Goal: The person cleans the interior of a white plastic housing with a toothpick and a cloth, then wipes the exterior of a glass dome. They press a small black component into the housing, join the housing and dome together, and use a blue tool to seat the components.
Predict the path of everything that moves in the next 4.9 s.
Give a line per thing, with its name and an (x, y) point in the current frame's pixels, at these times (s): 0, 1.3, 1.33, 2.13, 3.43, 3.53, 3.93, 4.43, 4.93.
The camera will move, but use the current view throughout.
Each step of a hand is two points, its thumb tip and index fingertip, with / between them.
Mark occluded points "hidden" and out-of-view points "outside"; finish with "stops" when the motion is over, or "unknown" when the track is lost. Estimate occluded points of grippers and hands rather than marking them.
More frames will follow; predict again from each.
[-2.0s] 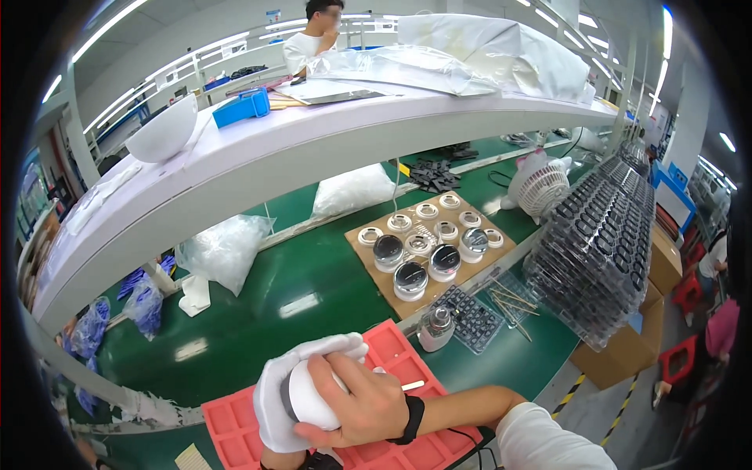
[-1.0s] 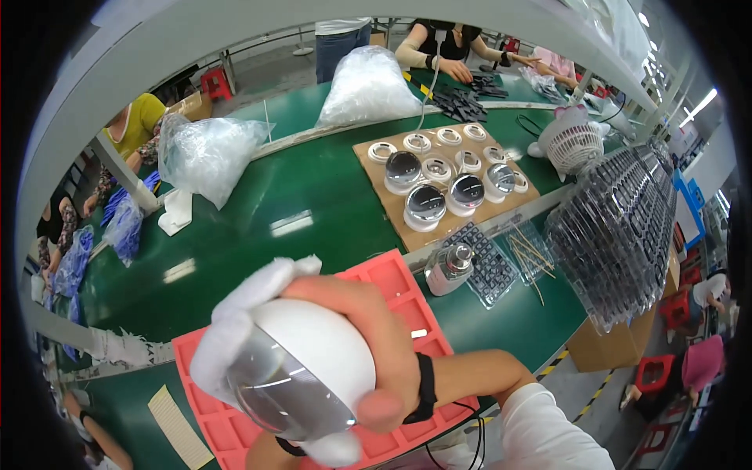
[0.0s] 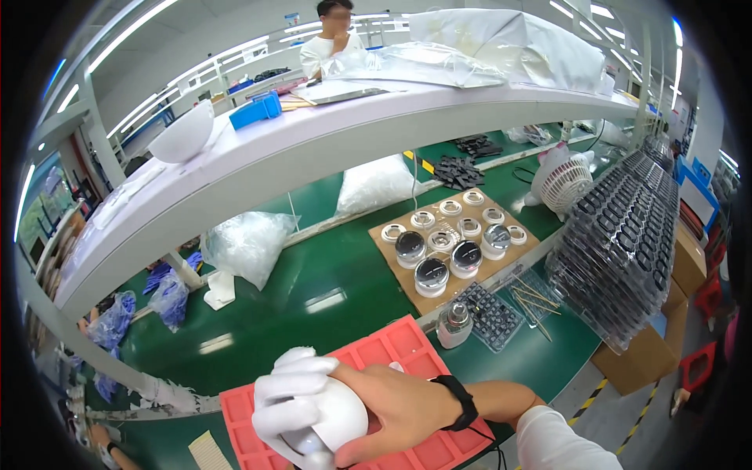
white plastic housing with glass dome: (327, 419) (327, 439) (327, 436) (324, 401) (344, 395) (343, 393) (345, 375) (357, 376) (347, 397)
left hand: (340, 465)/(300, 402) (292, 416)/(343, 406) (295, 415)/(345, 407) (322, 439)/(301, 350) (291, 389)/(336, 359) (282, 381)/(334, 358) (309, 384)/(329, 331) (361, 423)/(337, 345) (361, 429)/(337, 375)
right hand: (333, 457)/(303, 380) (325, 460)/(302, 413) (325, 458)/(303, 412) (336, 451)/(312, 356) (348, 423)/(305, 346) (349, 424)/(309, 345) (352, 412)/(317, 326) (368, 426)/(320, 333) (353, 428)/(315, 350)

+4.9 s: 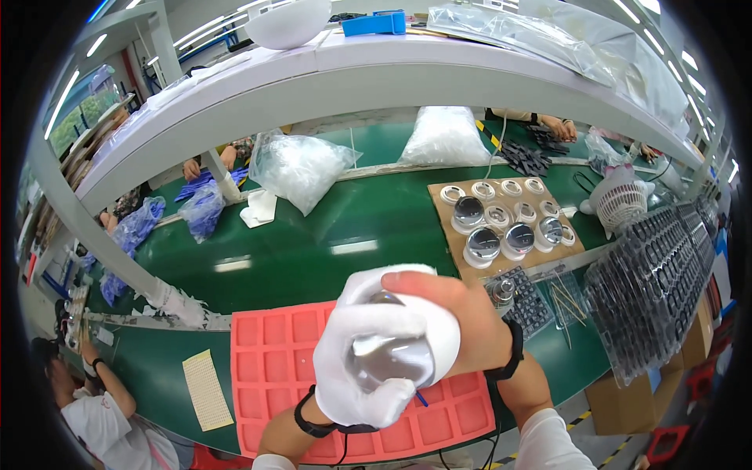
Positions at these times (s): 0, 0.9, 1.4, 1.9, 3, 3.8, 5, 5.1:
white plastic housing with glass dome: (403, 344) (390, 345) (410, 328) (377, 332) (378, 343) (390, 339) (401, 328) (407, 328)
left hand: (407, 383)/(409, 316) (434, 381)/(389, 317) (385, 361)/(361, 241) (429, 353)/(375, 270) (370, 332)/(375, 307) (337, 299)/(373, 304) (383, 366)/(401, 270) (376, 368)/(403, 272)
right hand: (388, 380)/(383, 284) (377, 367)/(372, 286) (385, 371)/(402, 264) (367, 365)/(367, 274) (359, 358)/(363, 280) (367, 371)/(367, 285) (385, 371)/(390, 264) (389, 375)/(394, 263)

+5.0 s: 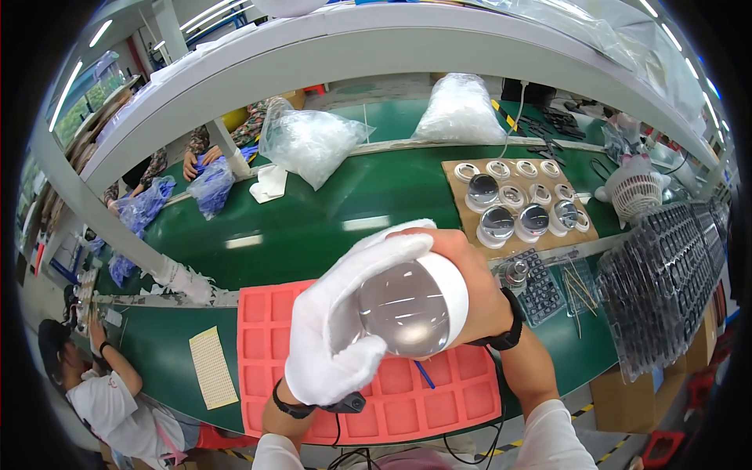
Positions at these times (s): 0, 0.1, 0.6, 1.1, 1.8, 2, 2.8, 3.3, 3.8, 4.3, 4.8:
white plastic housing with glass dome: (411, 305) (417, 306) (413, 308) (405, 313) (396, 313) (414, 309) (425, 312) (423, 313) (411, 312) (407, 356) (431, 357)
left hand: (390, 346)/(413, 242) (382, 348)/(415, 244) (384, 353)/(415, 250) (380, 355)/(431, 255) (401, 368)/(405, 256) (388, 370)/(380, 251) (415, 354)/(414, 267) (441, 358)/(407, 266) (409, 333)/(383, 257) (394, 308)/(428, 257) (402, 347)/(453, 297)
right hand: (392, 351)/(401, 235) (396, 355)/(405, 235) (394, 349)/(401, 241) (385, 336)/(389, 244) (381, 344)/(384, 246) (394, 359)/(396, 246) (405, 365)/(397, 249) (400, 363)/(393, 248) (394, 371)/(389, 248) (402, 366)/(415, 293) (407, 385)/(426, 278)

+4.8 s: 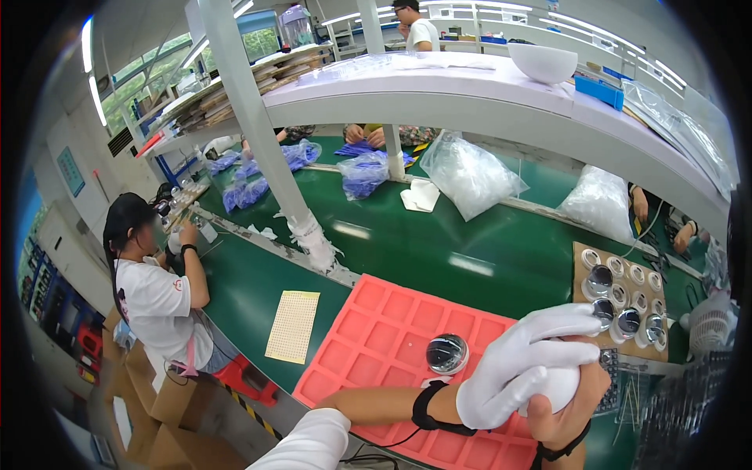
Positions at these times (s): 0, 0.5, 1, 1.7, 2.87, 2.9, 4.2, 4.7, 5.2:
white plastic housing with glass dome: (550, 385) (505, 420) (538, 390) (551, 398) (535, 391) (538, 394) (553, 361) (546, 370) (543, 374)
left hand: (541, 369)/(586, 345) (558, 339)/(580, 381) (543, 376)/(586, 353) (521, 380)/(573, 337) (481, 363)/(557, 334) (479, 359)/(553, 338) (560, 412)/(576, 318) (548, 437)/(558, 332) (534, 416)/(553, 348)
right hand: (528, 400)/(561, 330) (526, 418)/(509, 377) (499, 439)/(573, 359) (535, 421)/(554, 388) (500, 442)/(541, 352) (501, 445)/(551, 354) (598, 334)/(551, 304) (577, 378)/(558, 315) (531, 421)/(574, 333)

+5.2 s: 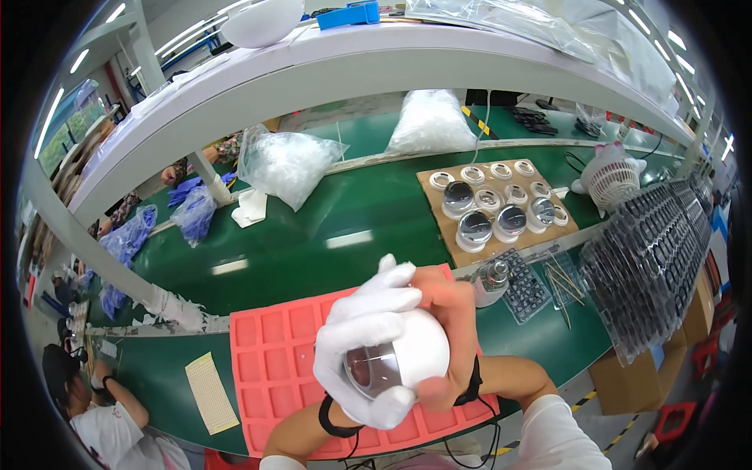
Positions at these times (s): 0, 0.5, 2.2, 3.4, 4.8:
white plastic housing with glass dome: (396, 354) (413, 333) (416, 309) (384, 307) (336, 287)
left hand: (416, 398)/(390, 323) (419, 369)/(411, 279) (441, 352)/(413, 266) (347, 298)/(370, 270) (285, 244)/(343, 235)
right hand: (416, 405)/(413, 290) (431, 382)/(433, 270) (456, 287)/(422, 247) (415, 288)/(390, 257) (562, 117)/(558, 110)

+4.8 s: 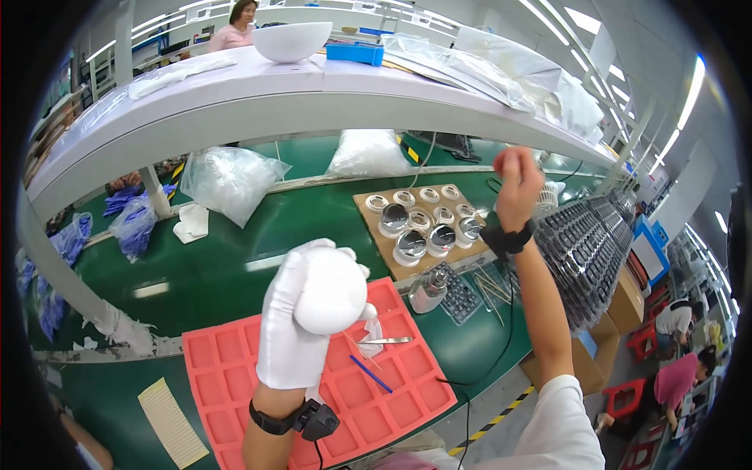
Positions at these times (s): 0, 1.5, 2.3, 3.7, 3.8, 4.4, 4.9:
white plastic housing with glass dome: (329, 291) (357, 291) (347, 289) (364, 398) stops
small white cleaning cloth: (371, 337) (371, 337) (371, 337) (371, 337) (371, 337) (371, 337) (438, 274)
left hand: (282, 252)/(331, 247) (398, 317)/(360, 262) (385, 301)/(359, 258) (372, 411)/(379, 387) (368, 411)/(380, 391) (364, 423)/(377, 378) (369, 418)/(372, 378)
right hand: (500, 154)/(496, 147) (464, 144)/(483, 143) (440, 172)/(447, 171) (436, 375)/(435, 369) (437, 374)/(436, 368) (390, 318)/(392, 312) (453, 276)/(454, 266)

